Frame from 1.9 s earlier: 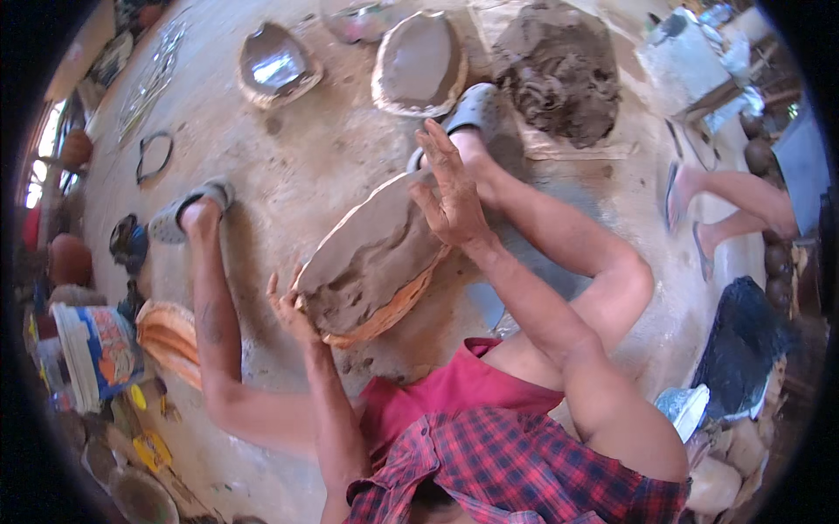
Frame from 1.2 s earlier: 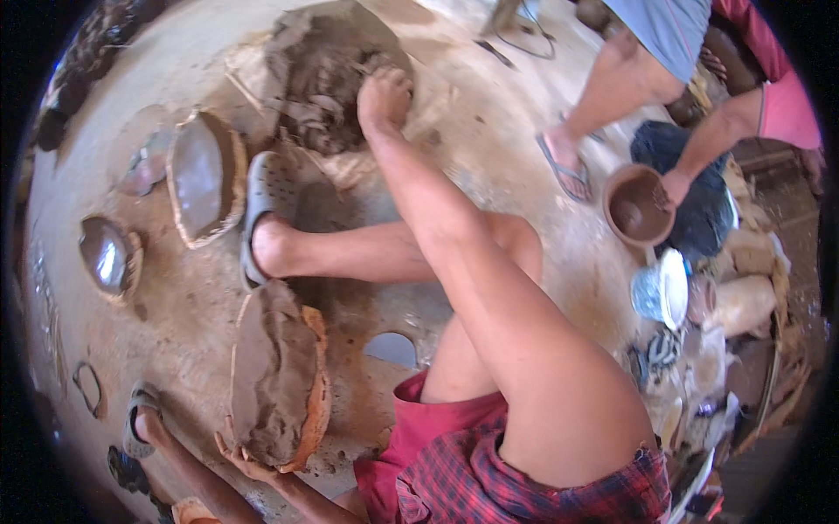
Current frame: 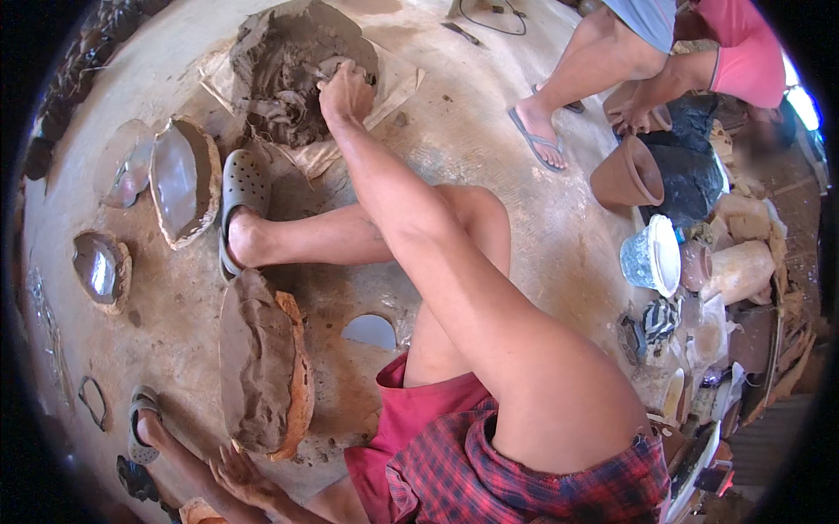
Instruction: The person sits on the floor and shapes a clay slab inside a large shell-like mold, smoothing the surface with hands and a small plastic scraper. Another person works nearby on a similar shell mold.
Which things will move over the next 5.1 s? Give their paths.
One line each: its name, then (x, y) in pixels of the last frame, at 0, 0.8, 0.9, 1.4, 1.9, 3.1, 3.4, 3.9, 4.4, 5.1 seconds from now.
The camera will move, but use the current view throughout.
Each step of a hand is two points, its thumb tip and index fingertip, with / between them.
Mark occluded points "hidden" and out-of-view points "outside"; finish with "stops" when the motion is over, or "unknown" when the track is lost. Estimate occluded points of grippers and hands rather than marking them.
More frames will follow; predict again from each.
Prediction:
large clay-lined shell mold: (265, 364) (265, 364) (265, 364) (265, 364) (265, 364) (259, 388) (255, 393) (259, 394) (252, 397) (257, 386)
small lump of clay: (333, 67) (331, 13) (293, 45) hidden hidden hidden hidden hidden hidden hidden
left hand: (219, 472)/(210, 456) (211, 497)/(193, 491) (207, 496)/(185, 492) (220, 437)/(215, 388) outside/(162, 429) (237, 431)/(232, 412) (237, 431)/(228, 416) (241, 433)/(230, 412) (258, 429)/(231, 425) (239, 424)/(230, 412)
right hand: (320, 85)/(346, 73) (310, 29)/(322, 32) (275, 82)/(293, 74) (240, 470)/(178, 393) (230, 461)/(164, 404) (284, 373)/(256, 381) (251, 405)/(209, 376) (227, 367)/(191, 327) (284, 444)/(241, 455) (240, 446)/(198, 420)

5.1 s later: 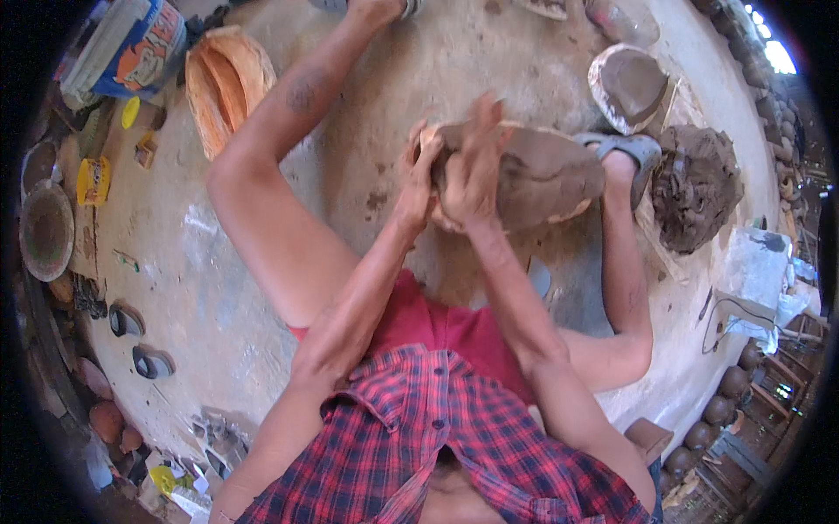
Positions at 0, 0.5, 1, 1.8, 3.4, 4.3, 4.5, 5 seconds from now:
large clay-lined shell mold: (511, 177) (510, 178) (487, 172) (484, 171) (476, 178) (470, 180) (452, 175) (471, 179)
left hand: (439, 137)/(430, 120) (436, 142)/(426, 124) (438, 172)/(425, 132) (432, 165)/(425, 132) (430, 165)/(423, 127) (398, 149)/(395, 119) (379, 155)/(376, 125) (413, 226)/(407, 141)
right hand: (457, 151)/(481, 96) (478, 159)/(519, 121) (448, 200)/(473, 135) (479, 147)/(517, 106) (512, 143)/(553, 95) (596, 191)/(599, 186) (606, 162)/(611, 158) (672, 213)/(690, 226)

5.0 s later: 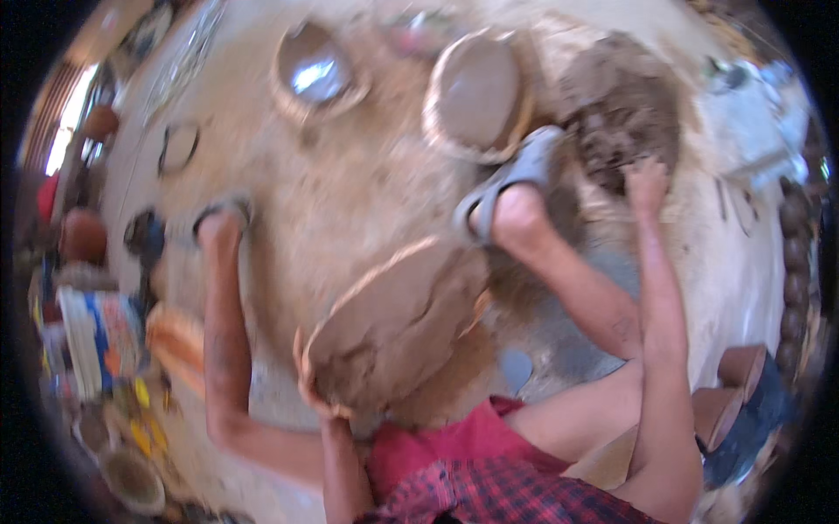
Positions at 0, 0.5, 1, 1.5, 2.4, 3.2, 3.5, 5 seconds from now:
large clay-lined shell mold: (396, 325) (399, 326) (399, 324) (395, 303) (370, 346) (370, 346) (370, 346) (404, 307)
roll of clay: hidden (699, 153) hidden hidden (383, 383) (415, 391) (427, 394) (466, 324)
left hand: (357, 417)/(308, 362) (348, 405)/(304, 350) (315, 359)/(309, 322) (307, 288)/(306, 265) (347, 338)/(386, 309) (365, 376)/(372, 291) (371, 452)/(387, 306) (298, 334)/(308, 309)
right hand: (624, 166)/(650, 162) (692, 148)/(701, 155) (641, 147)/(669, 136) (640, 139)/(652, 137) (402, 396)/(386, 381) (394, 374)/(400, 303) (393, 337)/(422, 250) (471, 343)/(474, 311)

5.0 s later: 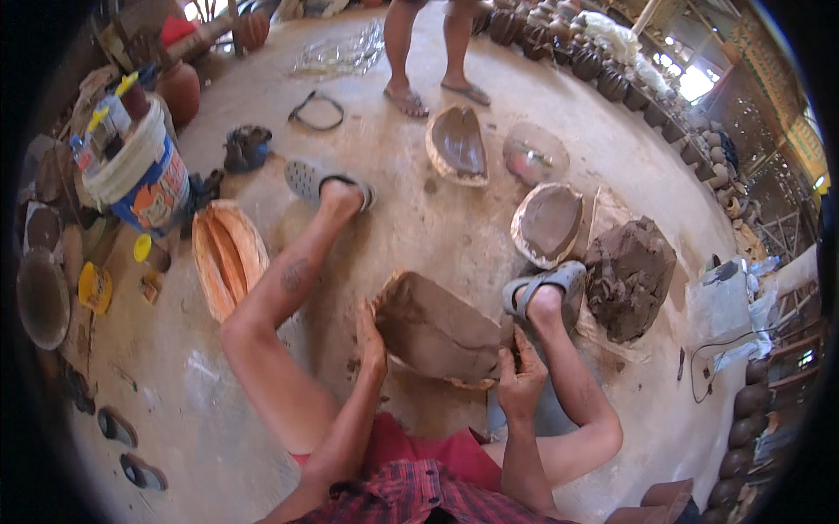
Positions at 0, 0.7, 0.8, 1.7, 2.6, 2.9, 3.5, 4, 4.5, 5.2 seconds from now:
large clay-lined shell mold: (439, 330) (443, 333) (444, 333) (444, 330) (445, 332) (450, 338) (467, 330) (458, 330) (448, 329) (449, 329)
roll of clay: (507, 335) (542, 281) (562, 276) (454, 289) (455, 292) hidden hidden hidden hidden hidden
left hand: (360, 301)/(366, 293) (390, 275)/(399, 269) (393, 281)/(396, 269) (445, 267)/(434, 249) (410, 256)/(409, 254) (398, 361)/(416, 366) (405, 362)/(429, 366) (388, 356)/(404, 353) (398, 354)/(391, 344) (371, 354)/(389, 340)
right hand: (506, 349)/(515, 329) (534, 301)/(556, 273) (551, 294)/(584, 266) (475, 286)/(504, 263) (467, 264)/(490, 239) (465, 288)/(469, 287) (447, 369)/(454, 367) (476, 310)/(490, 306) (481, 286)/(487, 280) (426, 358)/(430, 362)

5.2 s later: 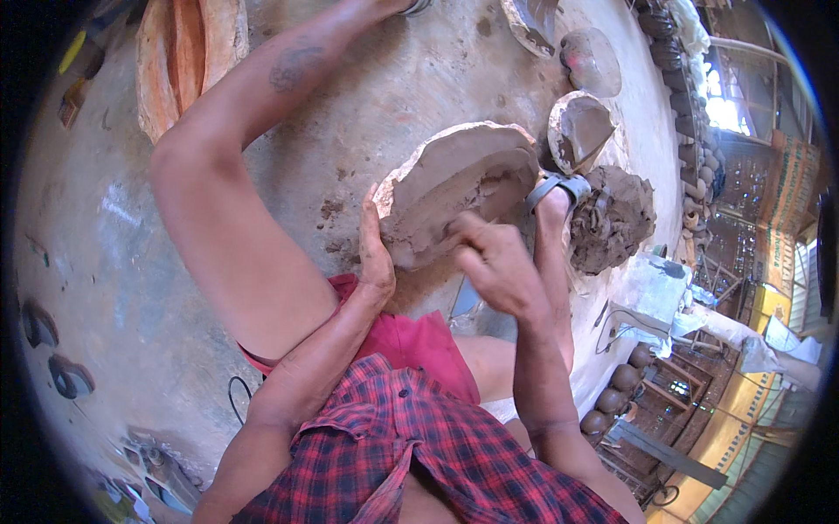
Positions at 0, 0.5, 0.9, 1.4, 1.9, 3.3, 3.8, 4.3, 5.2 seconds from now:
left hand: (360, 201)/(379, 183) (373, 193)/(380, 181) (372, 184)/(381, 174) (373, 177)/(380, 170) (367, 173)/(383, 166) (383, 205)/(378, 189) (422, 247)/(393, 219) (415, 249)/(388, 225) (428, 252)/(407, 220)
right hand: (460, 239)/(456, 241) (436, 228)/(443, 218) (421, 232)/(411, 208) (431, 183)/(426, 152) (396, 233)/(374, 203) (519, 179)/(530, 165) (526, 158)/(545, 145) (534, 162)/(543, 149) (491, 169)/(498, 139)

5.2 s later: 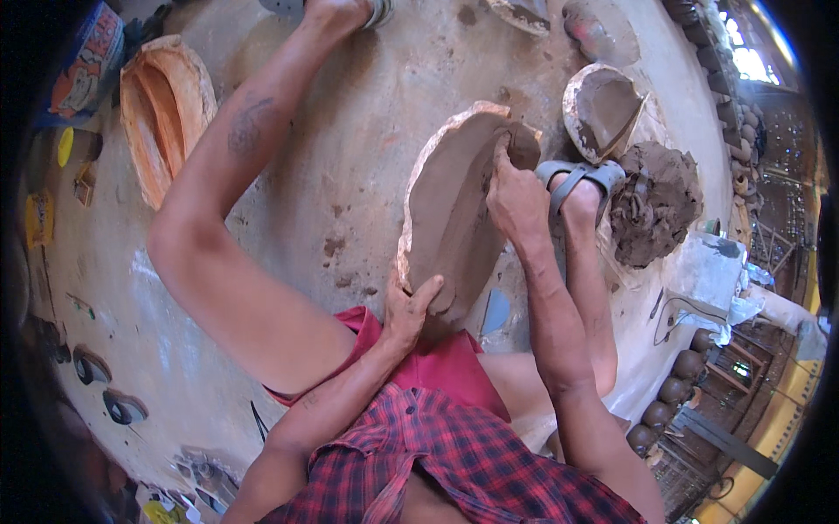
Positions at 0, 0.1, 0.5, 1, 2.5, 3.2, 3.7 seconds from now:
left hand: (439, 278)/(417, 244) (440, 277)/(418, 243) (434, 267)/(417, 246) (438, 278)/(422, 248) (440, 272)/(427, 247) (438, 274)/(425, 249) (428, 265)/(422, 246)
right hand: (499, 175)/(502, 139) (492, 187)/(491, 157) (451, 304)/(449, 270) (531, 203)/(538, 167) (524, 211)/(528, 195) (494, 195)/(501, 192) (450, 295)/(462, 263)

